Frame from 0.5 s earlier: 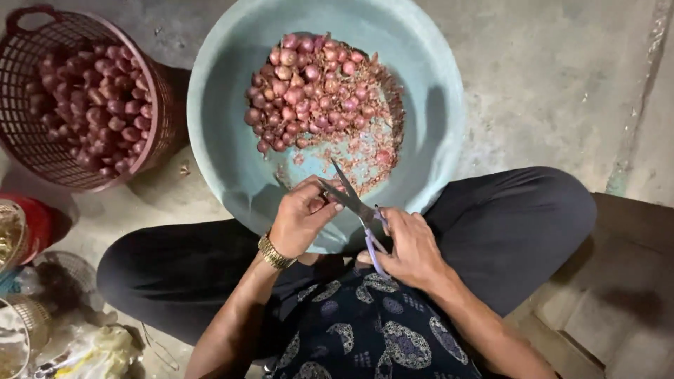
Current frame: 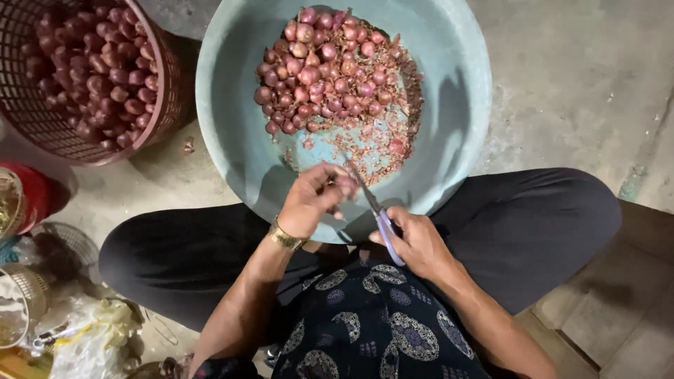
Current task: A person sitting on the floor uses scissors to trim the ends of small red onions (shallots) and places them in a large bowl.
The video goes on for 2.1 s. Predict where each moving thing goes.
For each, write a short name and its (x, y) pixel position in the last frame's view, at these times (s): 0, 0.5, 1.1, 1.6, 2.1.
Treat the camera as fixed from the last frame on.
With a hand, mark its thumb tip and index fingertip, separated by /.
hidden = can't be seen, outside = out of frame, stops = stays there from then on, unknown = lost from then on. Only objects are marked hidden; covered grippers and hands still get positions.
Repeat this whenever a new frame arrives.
small red shallots (handful): (343, 186) (336, 188) (326, 193) (332, 195) hidden
left hand: (348, 187)/(346, 176) (338, 180)/(342, 165) (325, 173)/(339, 165) (331, 174)/(337, 182) (216, 143)/(218, 137)
right hand: (372, 239)/(387, 234) (364, 252)/(387, 224) (356, 258)/(383, 211) (365, 240)/(382, 220) (368, 232)/(377, 223)

